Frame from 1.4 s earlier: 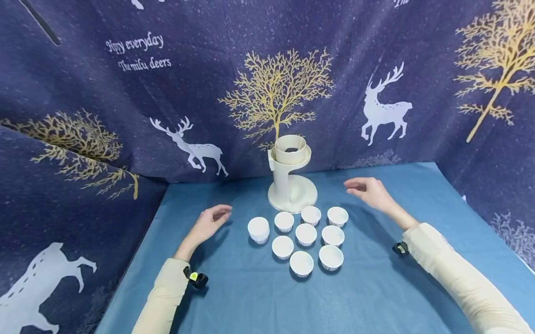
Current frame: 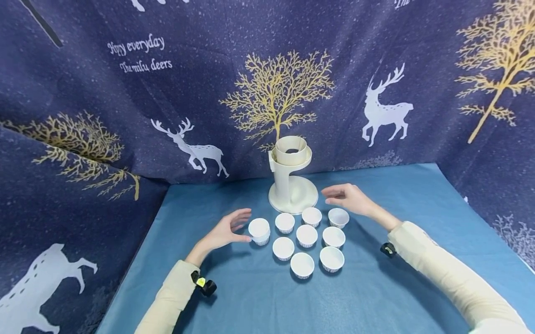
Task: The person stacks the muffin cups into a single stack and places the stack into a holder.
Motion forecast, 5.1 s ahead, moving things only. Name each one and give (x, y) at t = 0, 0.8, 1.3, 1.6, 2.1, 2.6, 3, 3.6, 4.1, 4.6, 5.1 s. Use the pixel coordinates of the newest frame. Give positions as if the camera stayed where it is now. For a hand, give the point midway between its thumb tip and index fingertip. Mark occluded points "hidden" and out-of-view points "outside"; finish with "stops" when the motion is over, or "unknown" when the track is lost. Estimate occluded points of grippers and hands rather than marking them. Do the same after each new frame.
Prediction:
left hand: (250, 225) (261, 224) (263, 228) stops
right hand: (323, 197) (314, 202) (308, 205) (304, 207) (301, 209) (296, 213) (292, 217) (284, 223) (284, 225) (284, 221) (280, 215)

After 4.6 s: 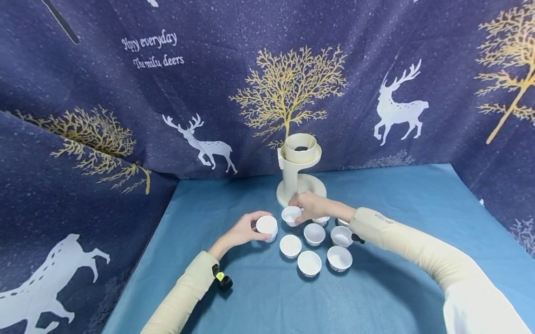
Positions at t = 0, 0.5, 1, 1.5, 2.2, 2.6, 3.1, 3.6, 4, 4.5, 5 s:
white muffin cup: (292, 216) (288, 211) (287, 210) (284, 211) (277, 219) (272, 219) (266, 220) (265, 224) stops
right hand: (292, 219) (288, 213) (286, 211) (282, 212) (275, 219) (271, 221) (265, 222) (265, 225) (267, 226) (268, 227) (269, 219)

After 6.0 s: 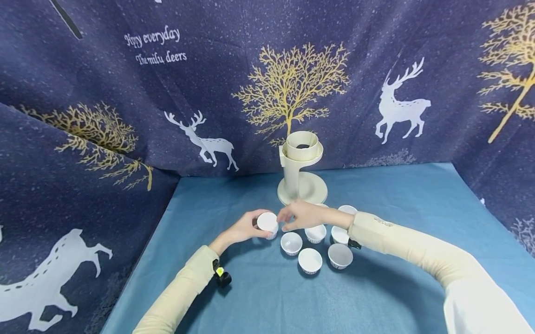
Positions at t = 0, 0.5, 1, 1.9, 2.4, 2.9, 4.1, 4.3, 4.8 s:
white muffin cup: (291, 243) (291, 243) (291, 243) (289, 241) (287, 234) (285, 224) (281, 217) (278, 216) (273, 213)
right hand: (279, 227) (284, 232) (287, 239) (284, 244) (281, 238) (281, 225) (276, 219) (274, 218) (269, 214)

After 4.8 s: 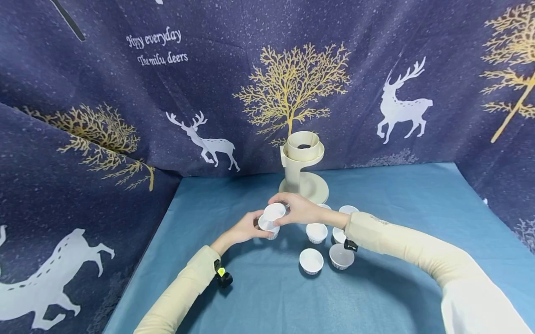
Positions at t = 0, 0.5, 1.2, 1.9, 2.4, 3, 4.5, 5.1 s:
white muffin cup: (274, 213) (270, 215) (267, 219) stops
right hand: (270, 214) (265, 213) (263, 219) (266, 222) (268, 218) (272, 211) (292, 237) (299, 250)

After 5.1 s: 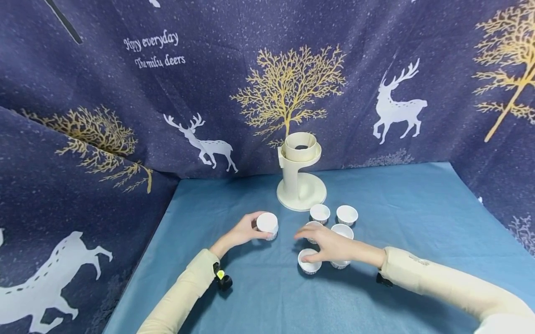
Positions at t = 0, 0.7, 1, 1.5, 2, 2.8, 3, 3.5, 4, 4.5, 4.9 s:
white muffin cup: (309, 262) (309, 262) (309, 262) (308, 261) (305, 253) (300, 245) (299, 243) (298, 238) (295, 232) (292, 228) (291, 227)
right hand: (297, 250) (304, 258) (306, 264) (307, 264) (303, 255) (298, 247) (297, 246) (294, 241) (292, 236) (288, 232) (287, 231)

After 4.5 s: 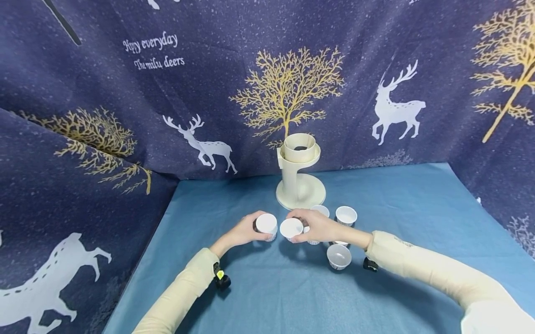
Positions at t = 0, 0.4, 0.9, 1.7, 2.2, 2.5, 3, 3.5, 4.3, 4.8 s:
white muffin cup: (291, 229) (291, 228) (288, 228) (286, 224) (282, 221) (281, 220) (275, 218) (269, 220) (265, 221) (266, 223)
right hand: (287, 233) (287, 232) (285, 231) (282, 226) (277, 224) (276, 221) (271, 220) (265, 220) (261, 222) (263, 226)

